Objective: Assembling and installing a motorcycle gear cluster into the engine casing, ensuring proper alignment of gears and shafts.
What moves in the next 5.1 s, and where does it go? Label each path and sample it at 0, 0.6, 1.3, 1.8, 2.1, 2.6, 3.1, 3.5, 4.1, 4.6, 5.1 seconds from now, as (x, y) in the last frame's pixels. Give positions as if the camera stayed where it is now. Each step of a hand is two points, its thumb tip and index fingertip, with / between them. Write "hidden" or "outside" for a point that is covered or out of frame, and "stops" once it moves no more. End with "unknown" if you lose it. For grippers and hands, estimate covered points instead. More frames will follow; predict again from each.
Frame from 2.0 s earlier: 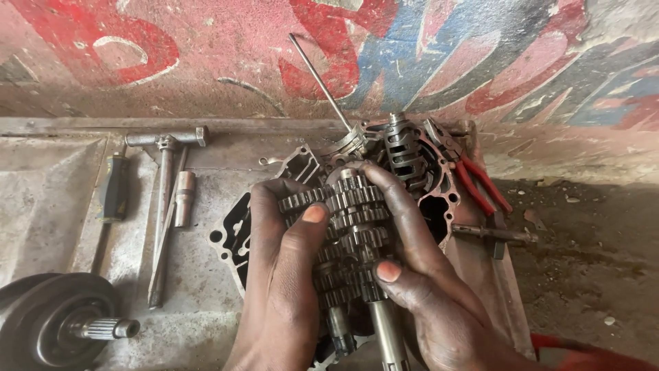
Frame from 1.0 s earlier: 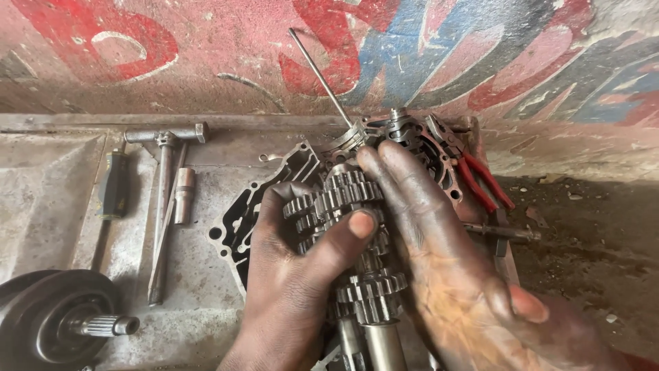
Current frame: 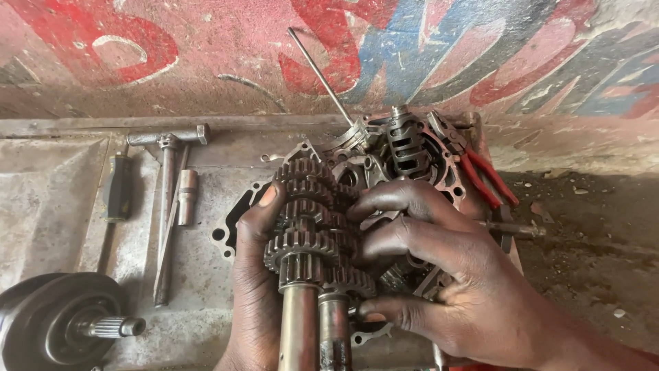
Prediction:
short shaft with large gears: (338, 263) (338, 260) (320, 244) (325, 241) (320, 242) (320, 245) (325, 241) (328, 238) (318, 261) (317, 249) (337, 250)
long shaft with small gears: (303, 253) (305, 250) (271, 232) (276, 232) (270, 233) (276, 233) (294, 236) (291, 231) (308, 233) (293, 228) (304, 231)
red-handled pliers: (466, 158) (466, 158) (466, 158) (477, 154) (489, 138) (428, 244) (407, 250) (411, 254) (428, 260) (410, 256) (503, 244)
large slotted steel gear: (345, 283) (340, 281) (320, 268) (322, 269) (319, 267) (320, 262) (334, 265) (330, 261) (323, 271) (322, 259) (337, 263)
left hand: (270, 187)/(343, 201) (290, 183)/(349, 232) (243, 186)/(303, 171) (255, 162)/(320, 161) (268, 145)/(345, 162) (307, 246)/(266, 193) (269, 172)/(327, 158) (271, 174)/(336, 163) (265, 172)/(343, 167) (263, 184)/(330, 182) (266, 186)/(322, 187)
right hand: (371, 310)/(364, 265) (352, 310)/(354, 278) (470, 180)/(464, 178) (464, 176)/(475, 124) (446, 163)/(454, 119) (405, 273)/(409, 212) (403, 263)/(380, 225) (405, 248)/(385, 223) (417, 225)/(399, 218) (433, 226)/(413, 210) (415, 240)/(420, 191)

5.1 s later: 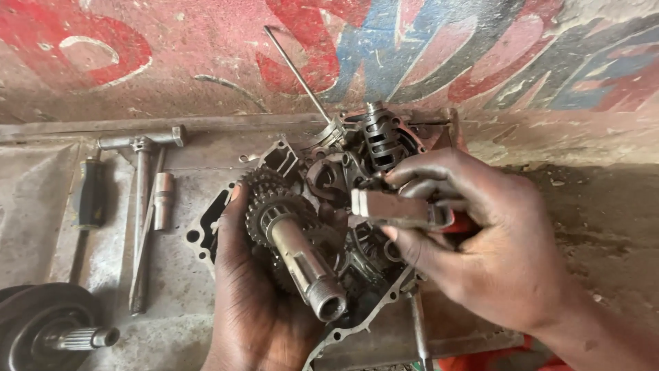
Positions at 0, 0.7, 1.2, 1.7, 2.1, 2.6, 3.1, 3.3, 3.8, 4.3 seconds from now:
short shaft with large gears: (317, 245) (328, 269) (324, 262) (313, 260) (283, 251) (298, 236) (271, 210) (280, 205) (338, 175) (346, 204)
long shaft with small gears: (283, 227) (358, 261) (362, 252) (370, 240) (360, 205) (341, 214) (339, 272) stops
red-handled pliers: (432, 214) (399, 213) (391, 211) (396, 188) (391, 167) (355, 182) (399, 208) (385, 231) (468, 151) (454, 165)
large slotted steel gear: (317, 258) (336, 283) (335, 285) (324, 278) (288, 282) (312, 260) (281, 229) (296, 230) (387, 161) (373, 184)
left hand: (244, 184)/(301, 183) (287, 159)/(343, 170) (291, 178)/(339, 179) (280, 166)/(335, 158) (245, 184)/(297, 168) (256, 203)/(305, 176) (222, 176)/(264, 150) (220, 183)/(258, 165) (248, 175)/(250, 207) (275, 178)/(303, 196)
right hand: (392, 231)/(395, 183) (359, 233)/(349, 169) (356, 228)/(348, 163) (367, 219)/(359, 150) (351, 212)/(342, 131) (327, 230)/(319, 145) (350, 272)/(326, 181) (314, 324)/(303, 207) (444, 185)/(415, 163) (433, 162)/(400, 159)

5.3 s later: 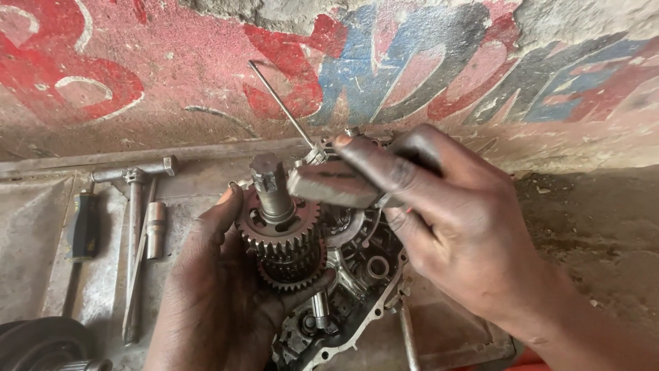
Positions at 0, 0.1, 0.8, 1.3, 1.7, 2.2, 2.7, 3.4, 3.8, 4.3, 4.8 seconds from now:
short shaft with large gears: (283, 239) (278, 235) (271, 238) (275, 246) (282, 229) (273, 236) (278, 239) (271, 224) (256, 206) (266, 184) (264, 189)
red-handled pliers: (381, 191) (360, 202) (348, 197) (363, 193) (363, 201) (358, 205) (358, 202) (373, 222) (380, 201) (377, 185) (375, 206)
large slotted steel gear: (278, 218) (268, 218) (262, 227) (273, 248) (272, 223) (265, 228) (273, 233) (263, 222) (250, 200) (267, 159) (274, 186)
left hand: (270, 147)/(330, 159) (270, 151)/(327, 163) (267, 179)/(308, 179) (251, 226)/(280, 219) (255, 241)/(272, 231) (255, 219)/(271, 198) (253, 221)/(263, 191) (242, 242)/(260, 195) (232, 216)/(249, 188) (276, 176)/(277, 144) (315, 218)/(282, 161)
right hand: (364, 232)/(339, 191) (365, 224)/(343, 184) (350, 220)/(335, 170) (365, 201)/(351, 153) (373, 189)/(355, 150) (362, 199)/(341, 152) (360, 207)/(339, 155) (349, 244)/(341, 163) (364, 236)/(354, 202) (382, 253)/(378, 212) (399, 252)/(371, 192)

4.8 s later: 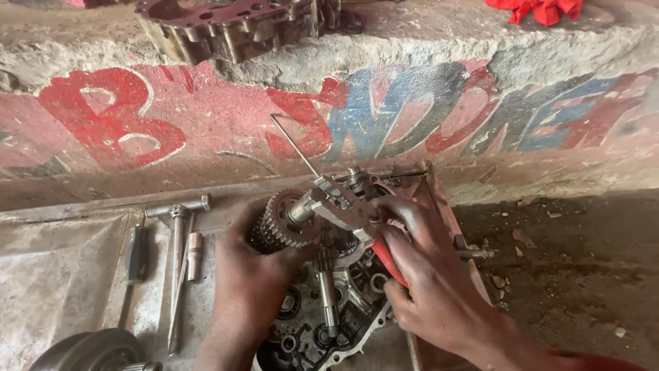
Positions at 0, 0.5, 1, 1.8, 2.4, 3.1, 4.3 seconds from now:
short shaft with large gears: (286, 220) (292, 218) (297, 221) (299, 221) (265, 217) (263, 215) (323, 240)
red-handled pliers: (373, 232) (376, 221) (364, 234) (368, 227) (369, 237) (365, 236) (388, 192)
large slotted steel gear: (293, 217) (300, 212) (309, 215) (307, 216) (281, 204) (280, 204) (341, 235)
left hand: (325, 241)/(299, 198) (318, 239)/(301, 198) (324, 246)/(307, 197) (324, 242)/(305, 204) (298, 230)/(275, 208) (287, 237)/(255, 204) (340, 272)/(316, 217)
right hand: (395, 269)/(368, 220) (399, 264)/(369, 206) (387, 282)/(358, 222) (400, 269)/(371, 221) (399, 270)/(380, 241) (383, 283)/(371, 268) (349, 272)/(367, 213)

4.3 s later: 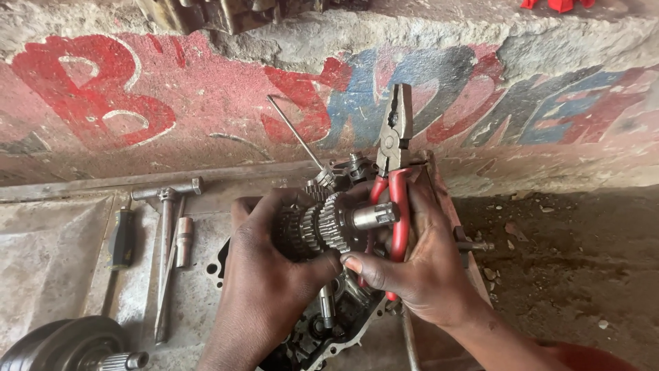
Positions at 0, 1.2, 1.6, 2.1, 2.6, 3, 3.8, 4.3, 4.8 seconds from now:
short shaft with large gears: (319, 227) (324, 242) (323, 243) (322, 247) (318, 247) (316, 244) (321, 262) (337, 266) (338, 261)
red-handled pliers: (391, 177) (380, 168) (381, 163) (379, 166) (377, 170) (388, 172) (382, 188) (394, 175) (393, 166)
large slotted steel gear: (340, 223) (349, 216) (359, 222) (363, 222) (363, 224) (361, 219) (351, 200) (364, 194) (362, 188)
left hand: (337, 261)/(313, 202) (343, 230)/(353, 237) (355, 239)/(349, 236) (360, 240)/(347, 243) (361, 239)/(338, 258) (357, 231)/(332, 257) (330, 223)/(340, 256) (335, 226)/(352, 246) (335, 222)/(341, 250)
right hand: (347, 262)/(368, 199) (375, 219)/(365, 194) (384, 229)/(371, 198) (385, 231)/(365, 198) (385, 233)/(365, 203) (384, 234)/(361, 199) (357, 230)/(354, 196) (366, 208)/(367, 185) (364, 199)/(368, 181)

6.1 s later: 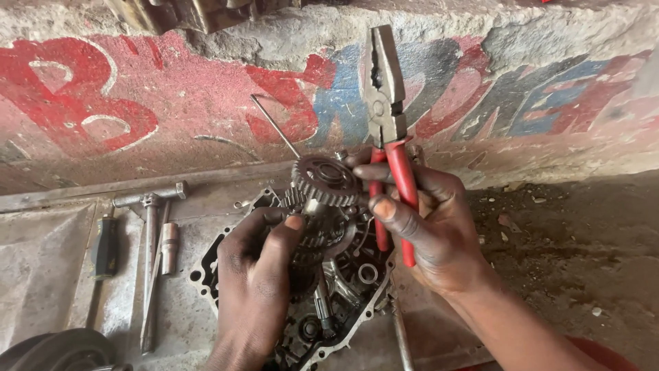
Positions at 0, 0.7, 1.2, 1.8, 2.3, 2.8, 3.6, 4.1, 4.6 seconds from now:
short shaft with large gears: (307, 235) (295, 234) (321, 251) (324, 258) (313, 263) (321, 277) (335, 276) (328, 273) (326, 276)
red-handled pliers: (391, 149) (359, 213) (365, 219) stops
large slotted steel gear: (327, 179) (298, 211) (335, 238) (339, 241) (395, 177) (353, 252) (323, 219) stops
left hand: (292, 221)/(302, 235) (278, 226)/(300, 215) (319, 241)/(330, 240) (319, 247)/(340, 244) (307, 237)/(322, 247) (317, 223)/(355, 244) (328, 204)/(357, 211) (321, 205)/(355, 214) (315, 215)/(346, 234)
right hand: (373, 204)/(361, 172) (366, 252)/(376, 237) (368, 235)/(350, 184) (374, 230)/(347, 216) (403, 178)/(382, 170) (342, 222)/(334, 227) (368, 195)/(373, 188) (364, 204)/(363, 193) (364, 217)/(361, 200)

